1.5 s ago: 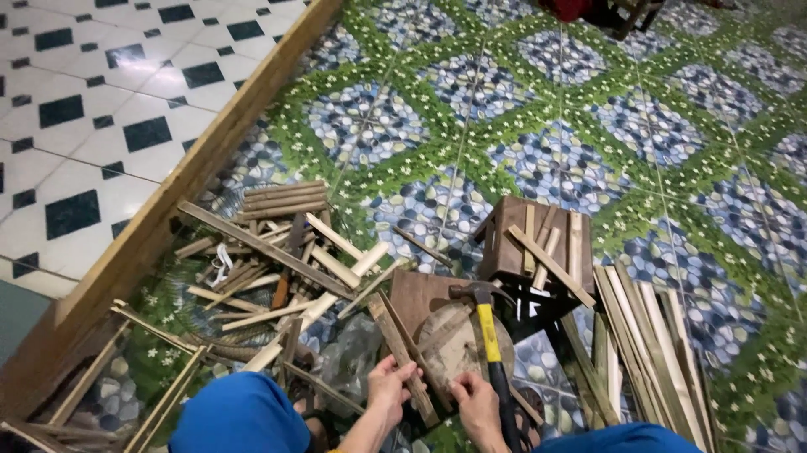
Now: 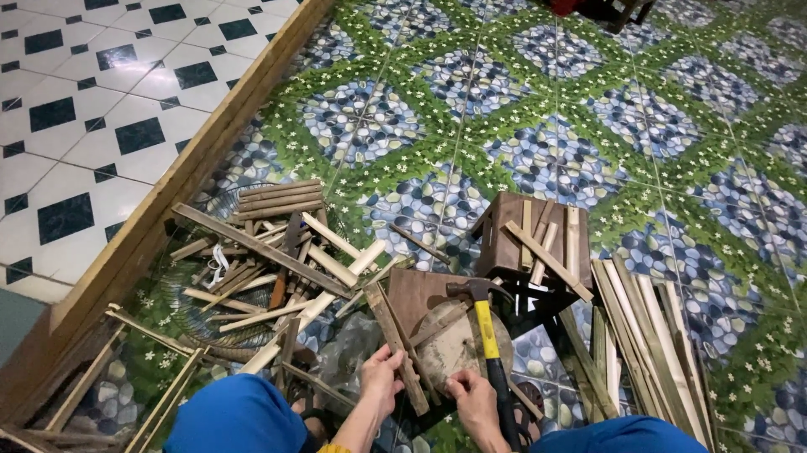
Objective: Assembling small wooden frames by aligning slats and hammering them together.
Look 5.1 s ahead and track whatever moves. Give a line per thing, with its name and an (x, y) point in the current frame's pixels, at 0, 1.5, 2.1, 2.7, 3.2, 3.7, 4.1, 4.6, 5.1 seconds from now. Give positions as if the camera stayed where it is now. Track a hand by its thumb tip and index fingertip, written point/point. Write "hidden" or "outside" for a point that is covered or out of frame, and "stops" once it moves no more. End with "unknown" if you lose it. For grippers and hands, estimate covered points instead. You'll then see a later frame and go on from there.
claw hammer with yellow and black handle: (489, 340) (489, 340) (489, 340) (489, 340) (489, 340) (489, 340) (489, 340) (493, 325) (501, 386)
flat wooden slat: (396, 349) (449, 335) (459, 339) stops
left hand: (397, 353)/(403, 344) (438, 365)/(449, 359) (452, 367)/(450, 365) (446, 370)/(446, 365) (445, 371)/(447, 365) (450, 368)/(451, 367) (451, 369)/(453, 364) (454, 367)/(456, 366) (464, 358)/(459, 364)
right hand: (452, 386)/(451, 390) (460, 363)/(457, 355) (468, 359)/(464, 355) (463, 362)/(460, 360) (459, 365)/(456, 361) (455, 365)/(454, 361) (457, 368)/(455, 366) (493, 349)/(500, 330) (498, 417)/(506, 399)

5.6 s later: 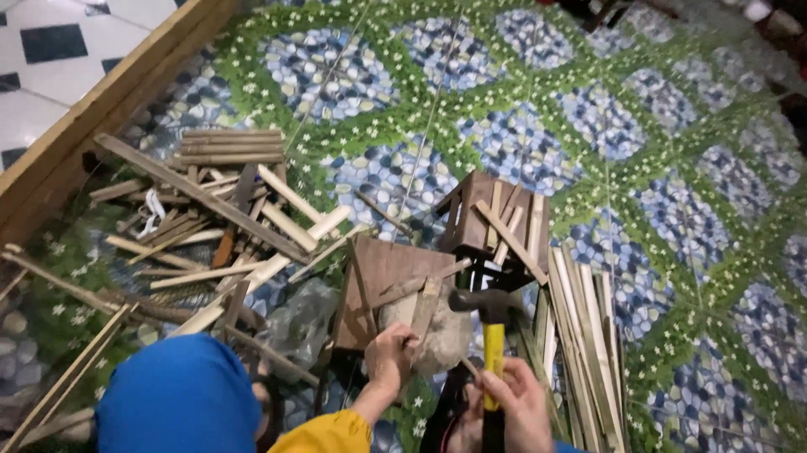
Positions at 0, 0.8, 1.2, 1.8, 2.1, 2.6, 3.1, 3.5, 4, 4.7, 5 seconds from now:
claw hammer with yellow and black handle: (493, 352) (447, 372) (451, 367) (454, 376) (447, 372) (455, 372) (462, 375) (449, 371) (449, 368) (465, 352) (463, 358)
flat wooden slat: (421, 322) (423, 322) (424, 321) (422, 328) (420, 334) (418, 342) (422, 337) (422, 341) (420, 340) stops
left hand: (411, 343)/(413, 342) (418, 344)/(417, 341) (414, 343)/(409, 344) (405, 367)/(391, 348) (409, 371)/(412, 376) (412, 376)/(414, 393) (402, 362)/(400, 383) (408, 361)/(402, 388) (407, 355)/(405, 383) stops
right hand: (487, 379)/(491, 366) (442, 401)/(452, 387) (443, 399)/(462, 379) (447, 405)/(457, 386) (443, 398)/(453, 387) (447, 400)/(458, 384) (454, 401)/(469, 386) (444, 398)/(455, 390) (445, 394)/(458, 382) (461, 366)/(457, 366) (461, 377)/(458, 376)

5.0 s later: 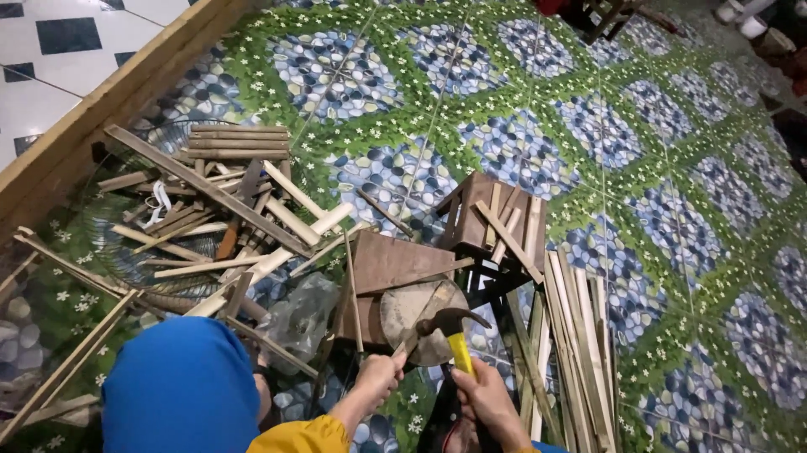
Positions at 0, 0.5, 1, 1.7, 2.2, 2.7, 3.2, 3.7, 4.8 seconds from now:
claw hammer with yellow and black handle: (460, 354) (477, 356) (467, 356) (472, 356) (469, 357) (468, 355) (469, 356) (466, 357) (441, 378)
flat wooden slat: (417, 327) (424, 327) (452, 324) (452, 324) (452, 324) (452, 324) (460, 323) (467, 317) (447, 323)
left hand: (401, 350)/(396, 379) (403, 348)/(380, 353) (408, 313)/(407, 312) (390, 306)/(396, 315) (379, 297)/(387, 311) (407, 329)/(409, 322) (411, 337)/(410, 333) (414, 339)/(418, 335) (408, 342)/(414, 345)
right hand: (457, 374)/(454, 373) (469, 373)/(473, 375) (458, 372)/(463, 359) (461, 372)/(458, 376) (459, 374)/(455, 374) (459, 371)/(455, 373) (459, 370)/(456, 373) (457, 373)/(454, 382) (439, 407)/(449, 388)

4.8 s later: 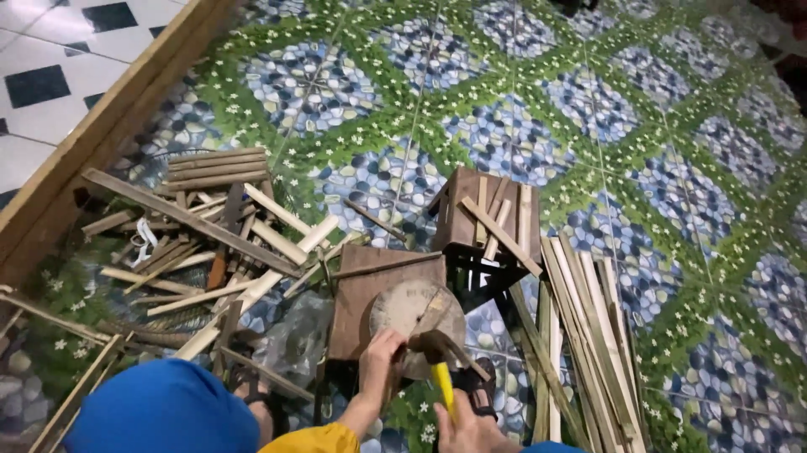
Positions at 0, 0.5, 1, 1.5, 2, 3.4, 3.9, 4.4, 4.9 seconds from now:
claw hammer with yellow and black handle: (443, 380) (457, 377) (439, 378) (440, 369) (449, 373) (460, 350) (425, 332) stops
flat wooden slat: (417, 332) (414, 334) (417, 331) (418, 341) (412, 341) (383, 314) (426, 297) (479, 236) (486, 243)
T-shaped joined wooden slats: (368, 269) (368, 269) (368, 269) (368, 269) (368, 269) (368, 269) (368, 269) (367, 273) (311, 246)
left hand: (401, 348)/(408, 350) (405, 348)/(408, 345) (401, 351)/(409, 344) (400, 372)/(394, 362) (398, 361)/(394, 375) (381, 340)/(382, 354) (398, 344)/(401, 342) (406, 270)/(405, 259) (350, 212)/(361, 191)
right hand: (443, 410)/(451, 389) (450, 403)/(459, 385) (439, 407)/(448, 395) (438, 397)/(446, 382) (444, 400)/(455, 391) (453, 370)/(468, 355) (407, 325)/(407, 327) (466, 300)/(487, 289) (462, 286)/(454, 280)

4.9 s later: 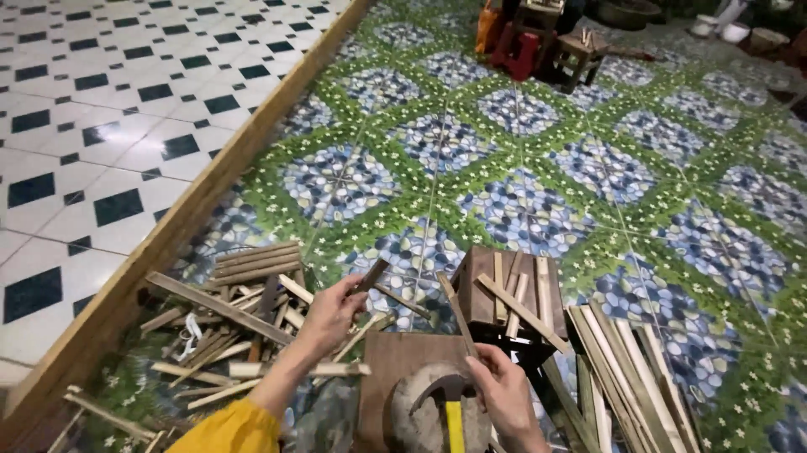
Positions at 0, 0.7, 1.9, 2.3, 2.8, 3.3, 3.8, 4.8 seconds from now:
flat wooden slat: (463, 330) (361, 325) (332, 350) (366, 349) (385, 356) (381, 326) (373, 294) (368, 282)
T-shaped joined wooden slats: (328, 333) (348, 403) (336, 433) (345, 426) (342, 422) (362, 370) (367, 346) (360, 340)
left hand: (362, 298)/(371, 277) (374, 357)/(383, 340) (269, 395)/(277, 399) (349, 349)/(355, 338) (347, 365)/(364, 355) (344, 332)/(359, 330) (349, 303)/(361, 301) (346, 285)/(357, 286)
right hand: (471, 362)/(464, 356) (401, 365)/(387, 342) (370, 351)/(358, 351) (376, 352)/(367, 348) (402, 394)/(397, 380) (354, 360)/(355, 338) (367, 333)/(358, 344) (350, 335)/(351, 329)

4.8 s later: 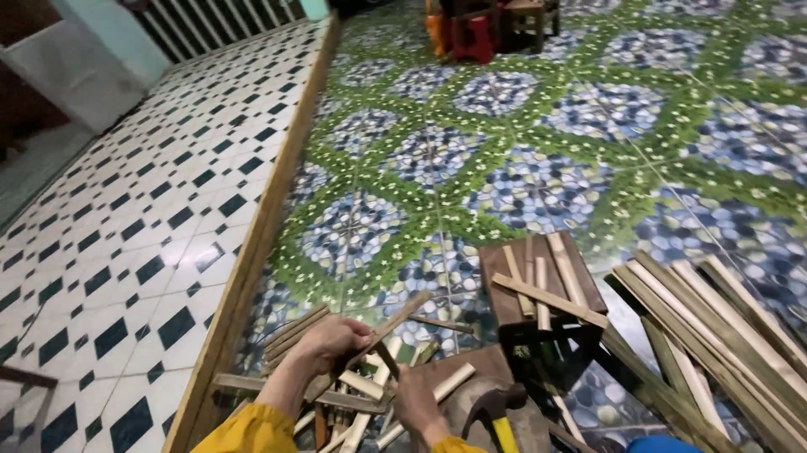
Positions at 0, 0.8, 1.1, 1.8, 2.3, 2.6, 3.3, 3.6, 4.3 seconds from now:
flat wooden slat: (382, 332) (387, 328) (378, 336) (370, 332) (424, 400) (438, 394) stops
T-shaped joined wooden slats: (406, 388) (406, 382) (392, 397) (409, 384) (439, 407) (453, 425) (452, 421) stops
left hand: (361, 344)/(374, 340) (362, 339)/(370, 339) (358, 346)/(370, 344) (358, 348)/(365, 347) (419, 413)/(422, 409) (439, 417)/(440, 409) (442, 419)/(446, 412) stops
right hand: (395, 385)/(395, 378) (393, 385)/(401, 390) (462, 415)/(462, 406) (398, 377)/(395, 376) (447, 401)/(440, 409) (462, 425)/(452, 428) (458, 424)/(452, 429) (457, 427)/(454, 431) (449, 425)/(446, 430)

